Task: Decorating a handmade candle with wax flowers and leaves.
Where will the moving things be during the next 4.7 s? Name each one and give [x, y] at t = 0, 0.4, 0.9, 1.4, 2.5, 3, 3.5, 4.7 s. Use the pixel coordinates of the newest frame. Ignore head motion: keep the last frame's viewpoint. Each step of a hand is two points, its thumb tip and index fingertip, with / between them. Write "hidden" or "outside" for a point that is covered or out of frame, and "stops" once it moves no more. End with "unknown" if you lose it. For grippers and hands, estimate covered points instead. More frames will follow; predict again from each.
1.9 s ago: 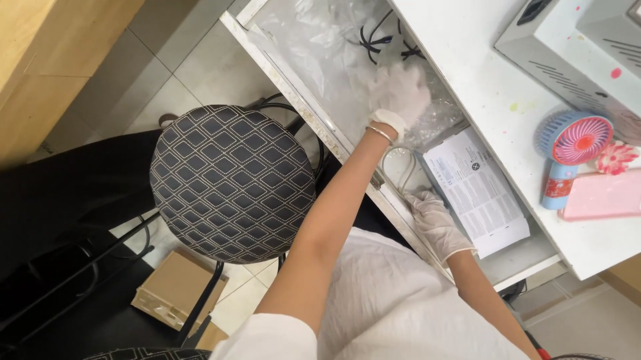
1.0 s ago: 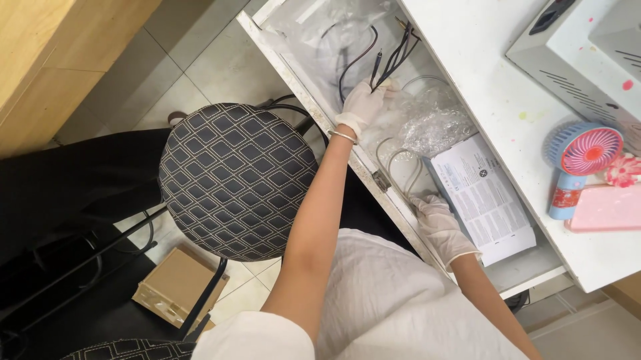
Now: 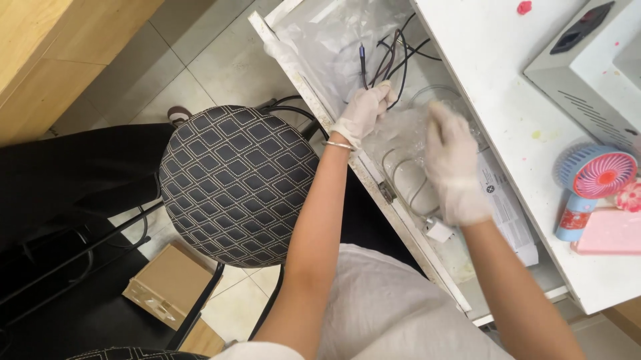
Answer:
bundle of black cables: [389, 64] [385, 46] [389, 45] [342, 43] [350, 38] [369, 60] [365, 96] [365, 96]
crumpled clear plastic wrap: [416, 132] [416, 132] [416, 132] [416, 132] [421, 136] [455, 211] [457, 230] [436, 218]
coiled white cable: [436, 100] [436, 100] [436, 100] [436, 100] [436, 100] [436, 100] [411, 127] [427, 146]
left hand: [386, 85]/[391, 101] [387, 74]/[384, 90] [396, 65]/[404, 80] [376, 50]/[367, 31] [367, 53]/[364, 43] [379, 93]/[363, 45] [405, 144]/[397, 132] [415, 156]/[408, 154]
right hand: [432, 122]/[432, 105] [417, 75]/[424, 70] [426, 118]/[427, 84] [410, 209]/[420, 188] [395, 193]/[392, 190] [460, 254]/[458, 255] [467, 262]/[466, 267] [461, 238]/[457, 232]

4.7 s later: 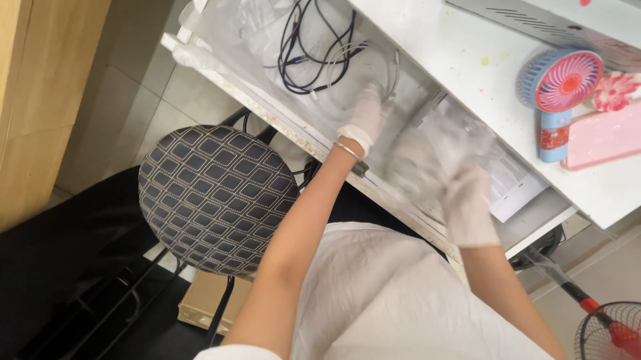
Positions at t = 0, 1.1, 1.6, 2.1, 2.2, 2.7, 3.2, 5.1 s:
crumpled clear plastic wrap: [441, 155] [369, 97] [377, 89] [374, 93] [374, 93] [374, 93] hidden hidden
white drawer: [376, 135] [376, 135] [376, 135] [399, 141] [405, 141] [410, 145] [402, 119] hidden
left hand: [389, 96]/[382, 96] [403, 143]/[400, 143] [416, 121]/[404, 128] [402, 181]/[381, 195] [379, 190]/[358, 208] [405, 165]/[405, 175] [426, 133]/[430, 136] unknown
right hand: [466, 164]/[461, 160] [439, 200]/[443, 175] [440, 199]/[440, 177] [468, 226]/[465, 209] [484, 234]/[482, 222] [499, 241]/[498, 232] [493, 187]/[492, 174] unknown

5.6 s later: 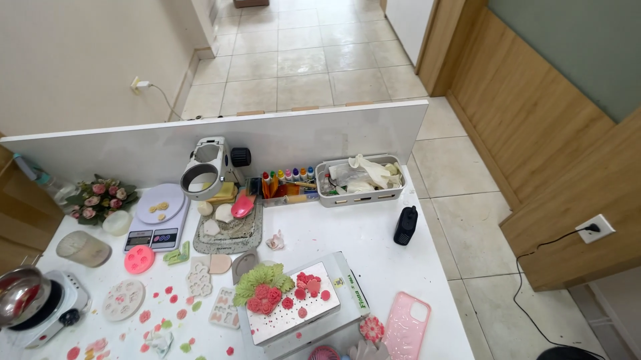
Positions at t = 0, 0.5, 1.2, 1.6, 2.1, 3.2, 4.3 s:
steel melting pot: [18, 296] [18, 296] [18, 296] [18, 296] [18, 296] [8, 315] outside
gold spoon: hidden hidden [17, 325] [17, 325] [17, 325] [17, 325] outside

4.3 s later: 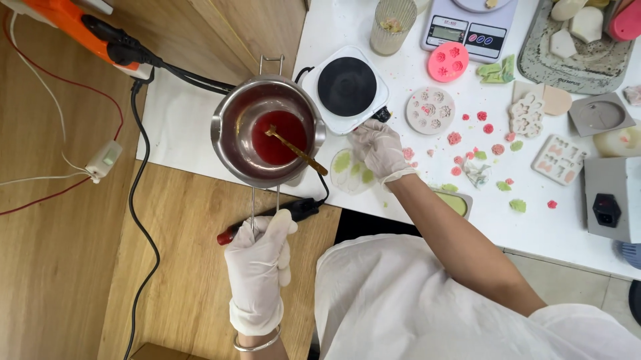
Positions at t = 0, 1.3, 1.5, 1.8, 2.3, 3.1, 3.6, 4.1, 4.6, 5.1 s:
steel melting pot: [268, 132] [341, 123] [339, 127] [353, 134] [373, 166] [372, 147] [349, 119] [373, 141] [371, 144] [391, 144]
gold spoon: [295, 150] [357, 142] [355, 146] [368, 154] [385, 180] [386, 159] [371, 137] [383, 156] [381, 157] [401, 158]
white mold with green leaves: [354, 169] [354, 180] [357, 183] [387, 187] [501, 206] [533, 200] stops
left hand: [281, 215]/[288, 231] [339, 195]/[337, 209] [340, 198]/[335, 210] [349, 202]/[344, 212] [373, 222]/[371, 233] [384, 206]/[381, 218] [367, 190]/[368, 202] [373, 197]/[370, 207] [369, 196]/[365, 204] [407, 187]/[386, 166]
right hand: [361, 139]/[360, 119] [341, 197]/[353, 154] [347, 197]/[361, 162] [377, 217]/[405, 162] [481, 228]/[536, 190] [510, 217]/[566, 188] [387, 174]/[383, 159] [424, 150]/[417, 132] [480, 170]/[485, 151] [543, 223]/[545, 214]

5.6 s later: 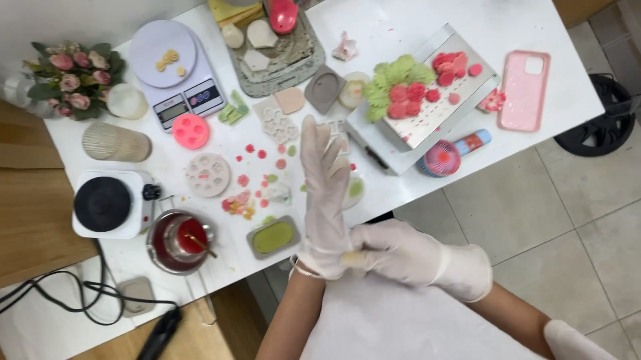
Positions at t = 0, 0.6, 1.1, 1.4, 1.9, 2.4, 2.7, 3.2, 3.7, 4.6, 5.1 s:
light pink wax rose: hidden hidden hidden hidden [451, 66] [465, 64] [455, 95] [407, 93] [402, 85] stops
coral pink wax rose: hidden hidden hidden hidden hidden hidden [470, 54] [470, 54] [470, 54] [461, 66] [460, 65]
left hand: [347, 167]/[309, 124] [433, 86]/[361, 47] [437, 83]/[365, 52] [398, 113]/[345, 89] [409, 124]/[380, 100] [416, 116]/[401, 98] [475, 100]/[450, 63] [414, 91]/[404, 81] [411, 85]/[397, 70] [408, 93]/[393, 78] [413, 90]/[398, 76]
right hand: [346, 264]/[350, 263] [502, 77]/[497, 77] [508, 51]/[508, 43] [453, 72]/[452, 49] [452, 69]/[454, 67] [471, 58]/[475, 47] [471, 84]/[474, 76] [477, 94]/[471, 91] [480, 105]/[473, 101] [463, 67]/[466, 51] [454, 73]/[463, 54]

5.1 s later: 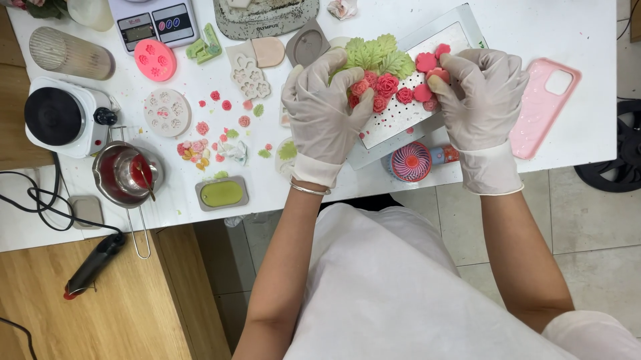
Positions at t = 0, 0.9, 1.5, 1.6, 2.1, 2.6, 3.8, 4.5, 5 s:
steel melting pot: [128, 174] [128, 174] [128, 174] [128, 174] [128, 174] [128, 174] [106, 185] [97, 189] [101, 187]
gold spoon: [146, 183] [146, 183] [146, 183] [146, 183] [146, 183] [146, 183] [108, 185] [153, 170] [142, 171]
coral pink wax rose: [437, 76] hidden hidden [379, 124] [379, 124] [379, 124] hidden hidden hidden
red wax rose: [426, 62] [427, 58] [398, 83] [389, 90] [368, 81] [364, 80] hidden hidden hidden
left hand: [371, 94]/[357, 73] [385, 135]/[379, 113] [409, 105]/[391, 51] [404, 108]/[392, 63] [375, 102]/[364, 63] [370, 108]/[318, 52] [141, 226]/[148, 224] [137, 229]/[140, 234] [137, 228]/[141, 230]
right hand: [432, 82]/[445, 62] [424, 69]/[434, 54] [423, 73]/[412, 83] [407, 81]/[399, 93] [470, 80]/[461, 83] [497, 94]/[485, 92] [129, 184]/[132, 177] [165, 145]/[169, 151] [157, 146]/[162, 152]

